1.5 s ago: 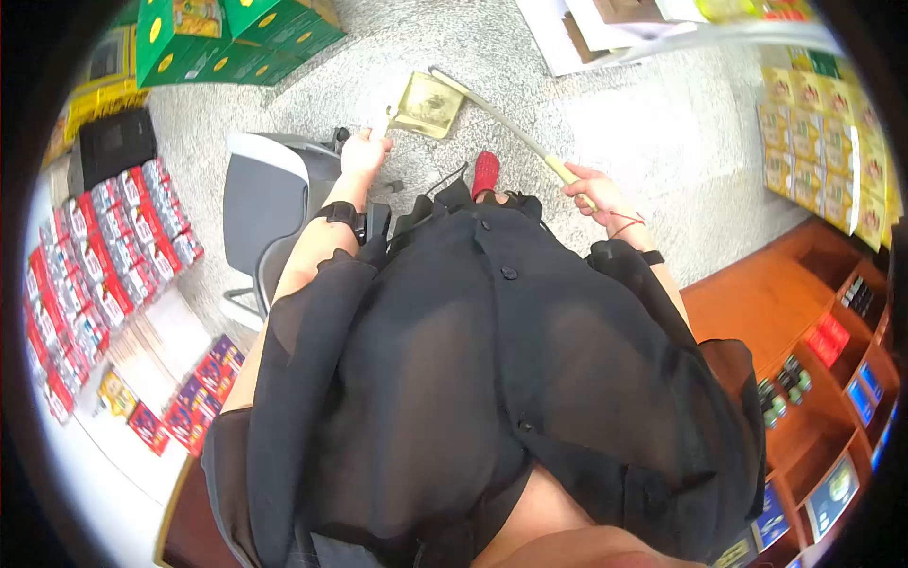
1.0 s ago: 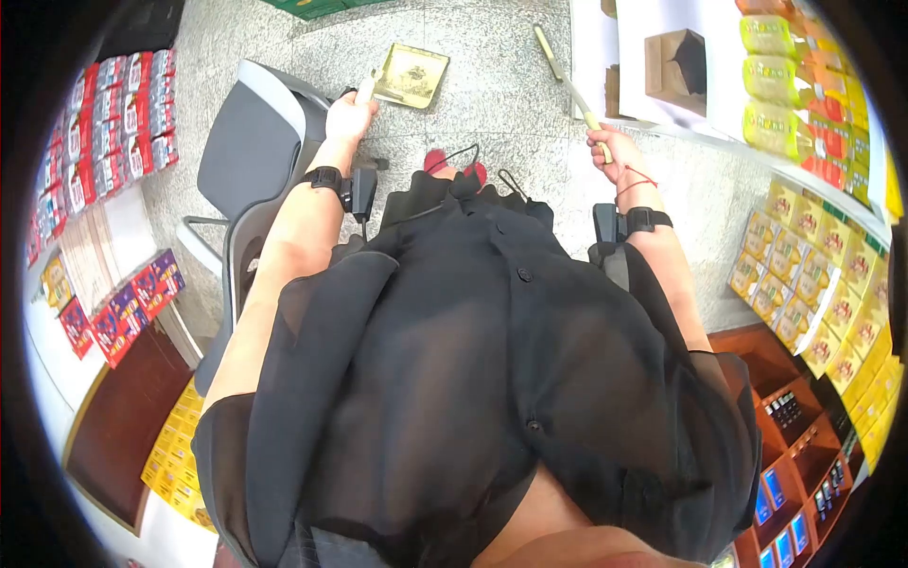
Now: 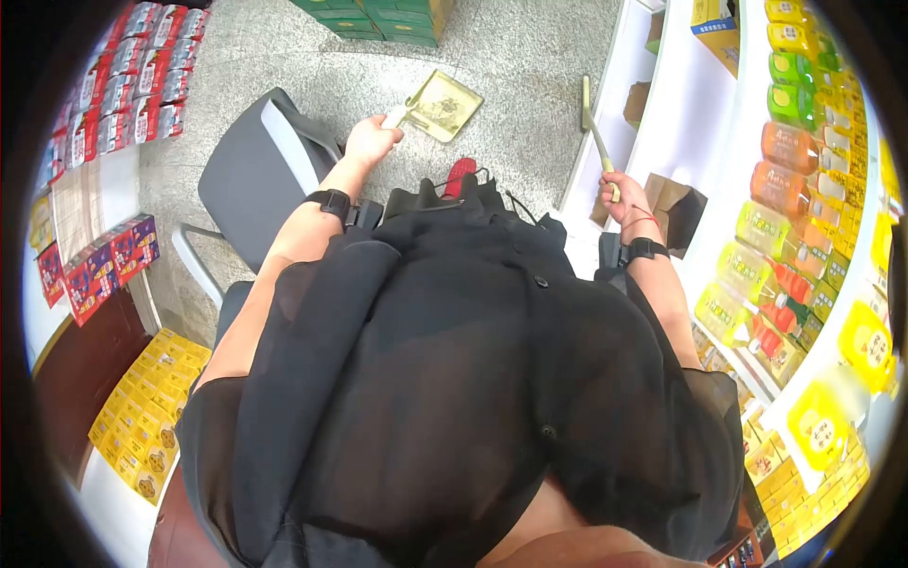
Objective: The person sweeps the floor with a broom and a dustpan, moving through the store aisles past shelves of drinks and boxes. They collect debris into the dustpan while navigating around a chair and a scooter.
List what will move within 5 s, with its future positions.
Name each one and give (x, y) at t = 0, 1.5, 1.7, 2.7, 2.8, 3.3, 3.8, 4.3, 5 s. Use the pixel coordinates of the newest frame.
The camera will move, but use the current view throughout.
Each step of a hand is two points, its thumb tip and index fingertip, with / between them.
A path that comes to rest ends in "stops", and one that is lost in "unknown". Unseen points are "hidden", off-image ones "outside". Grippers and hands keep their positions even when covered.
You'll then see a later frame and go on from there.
yellow-green long-handled dustpan: (441, 106) (550, 27) (561, 12) outside outside outside outside outside hidden
yellow-green broom: (596, 139) (626, 30) (636, 23) outside outside outside outside hidden hidden
left hand: (398, 134)/(392, 129) (512, 35)/(501, 37) (520, 19)/(513, 22) outside outside outside outside outside unknown
right hand: (604, 176)/(606, 168) (686, 60)/(666, 49) (697, 58)/(679, 47) outside outside outside outside unknown

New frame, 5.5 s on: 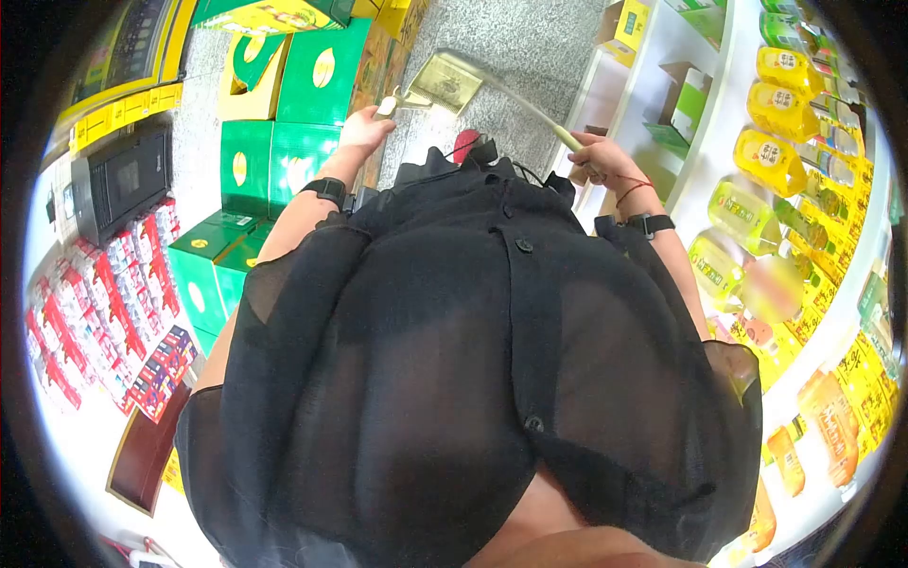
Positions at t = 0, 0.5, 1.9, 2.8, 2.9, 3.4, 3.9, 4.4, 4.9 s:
yellow-green long-handled dustpan: (444, 84) (455, 49) outside outside outside hidden hidden hidden hidden
yellow-green broom: (522, 102) (589, 36) outside hidden outside hidden hidden hidden hidden
left hand: (391, 125)/(378, 112) (396, 82)/(386, 75) outside outside outside unknown
right hand: (572, 155)/(567, 138) (624, 83)/(622, 73) outside outside outside unknown

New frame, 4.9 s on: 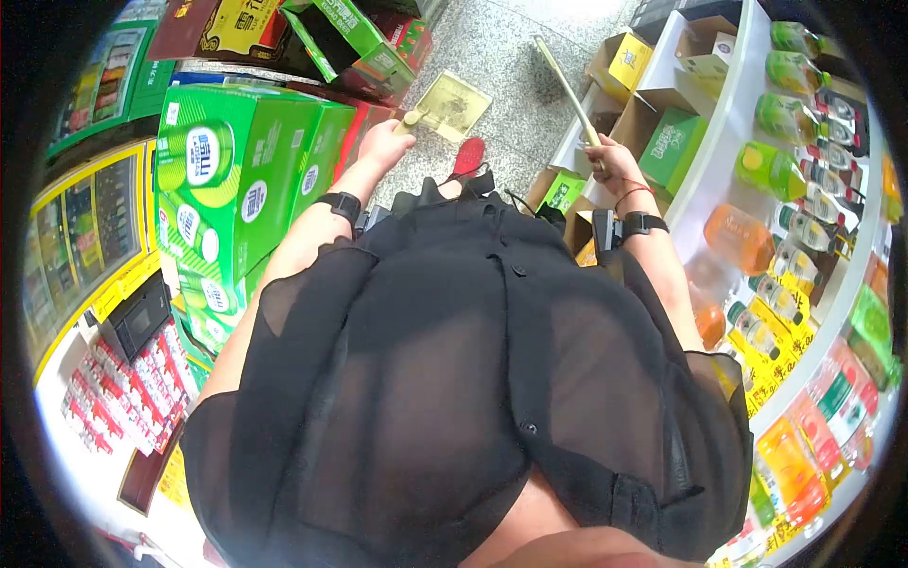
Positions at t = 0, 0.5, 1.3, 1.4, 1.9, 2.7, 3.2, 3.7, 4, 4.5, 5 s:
yellow-green long-handled dustpan: (451, 108) (458, 64) outside outside outside outside outside outside hidden hidden hidden
yellow-green broom: (570, 97) (540, 80) outside outside outside outside outside outside hidden hidden hidden
left hand: (411, 141)/(404, 136) (425, 90)/(419, 86) (461, 17)/(448, 14) (473, 1)/(459, 1) outside outside outside outside unknown
right hand: (586, 148)/(592, 134) (604, 136)/(597, 118) (631, 38)/(622, 31) (644, 29)/(630, 21) outside outside outside outside unknown

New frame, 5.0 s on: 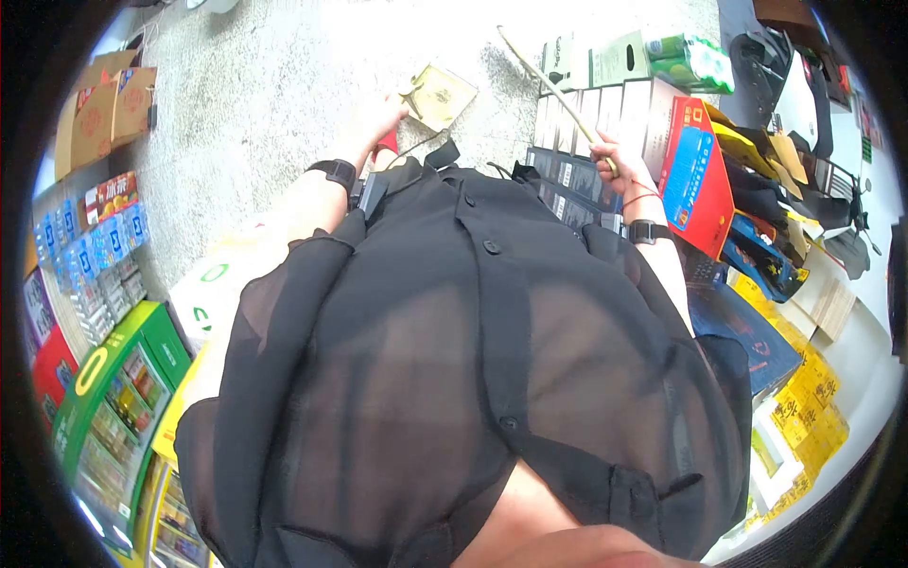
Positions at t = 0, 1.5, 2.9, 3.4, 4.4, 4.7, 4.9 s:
yellow-green long-handled dustpan: (440, 98) outside outside outside outside outside outside
yellow-green broom: (553, 92) outside outside outside outside outside outside
left hand: (401, 110)/(396, 99) outside outside outside outside outside outside
right hand: (589, 150)/(593, 131) outside outside outside outside outside outside

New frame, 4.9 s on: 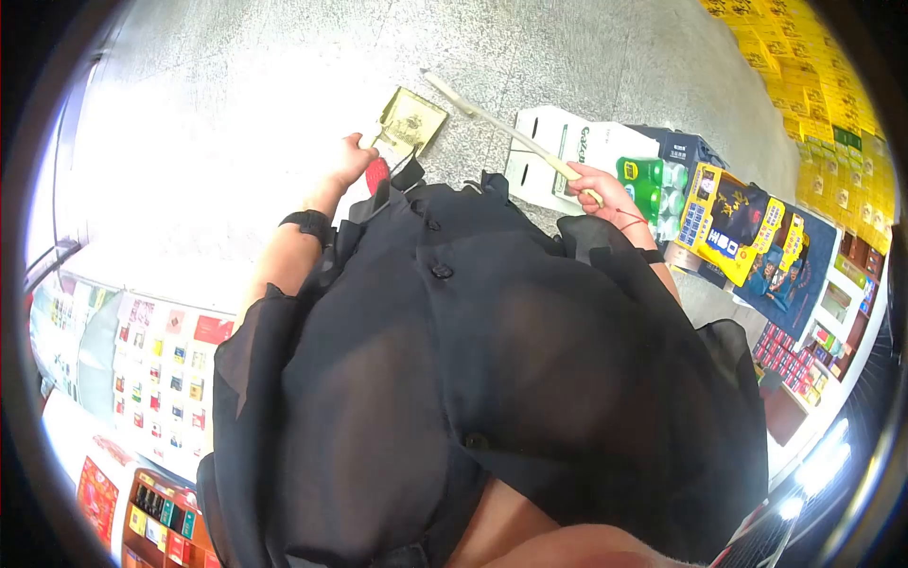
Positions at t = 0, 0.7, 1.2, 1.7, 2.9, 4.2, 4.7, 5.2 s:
yellow-green long-handled dustpan: (411, 121) (357, 71) (369, 45) outside outside (195, 33) (154, 55) (131, 73)
yellow-green broom: (508, 131) (433, 89) (496, 43) outside outside (190, 42) (186, 72) (116, 107)
left hand: (374, 151)/(360, 137) (308, 98)/(305, 91) (312, 65)/(310, 66) (345, 8)/(341, 12) outside (154, 47)/(158, 47) (124, 66)/(130, 62) (110, 81)/(116, 77)
right hand: (574, 184)/(564, 165) (472, 134)/(472, 122) (532, 92)/(536, 83) (507, 36)/(504, 33) outside (184, 77)/(199, 69) (165, 108)/(177, 103) (102, 154)/(118, 141)

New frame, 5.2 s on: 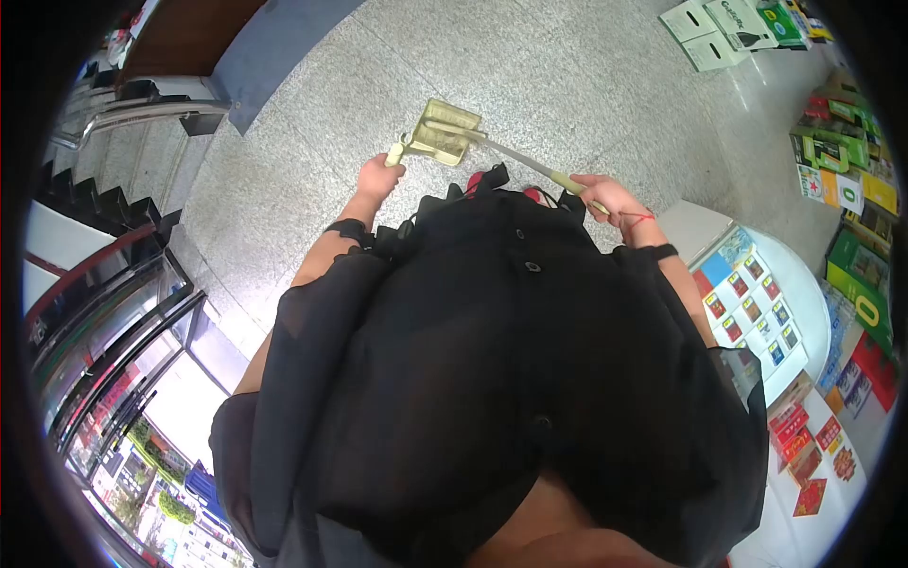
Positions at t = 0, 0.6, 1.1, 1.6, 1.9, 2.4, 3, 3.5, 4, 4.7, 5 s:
yellow-green long-handled dustpan: (444, 133) (428, 223) (420, 276) (383, 314) (357, 333) (350, 345) (356, 372) (337, 378) (292, 385) (252, 365) (235, 346)
yellow-green broom: (514, 155) (575, 194) (481, 288) (527, 298) (446, 339) (401, 374) (435, 375) (377, 395) (321, 389) (267, 357) (251, 331)
left hand: (400, 170)/(396, 166) (368, 259)/(365, 253) (377, 304)/(373, 298) (346, 347)/(343, 336) (330, 362)/(327, 354) (325, 374)/(324, 365) (330, 400)/(329, 394) (318, 402)/(316, 397) (275, 404)/(275, 400) (242, 389)/(243, 386) (227, 375)/(228, 372)
right hand: (580, 200)/(570, 181) (582, 238)/(584, 219) (534, 320)/(526, 294) (537, 331)/(540, 322) (463, 375)/(465, 363) (446, 414)/(447, 390) (456, 406)/(457, 393) (419, 427)/(418, 403) (337, 404)/(339, 403) (288, 382)/(290, 366) (265, 353)/(267, 345)

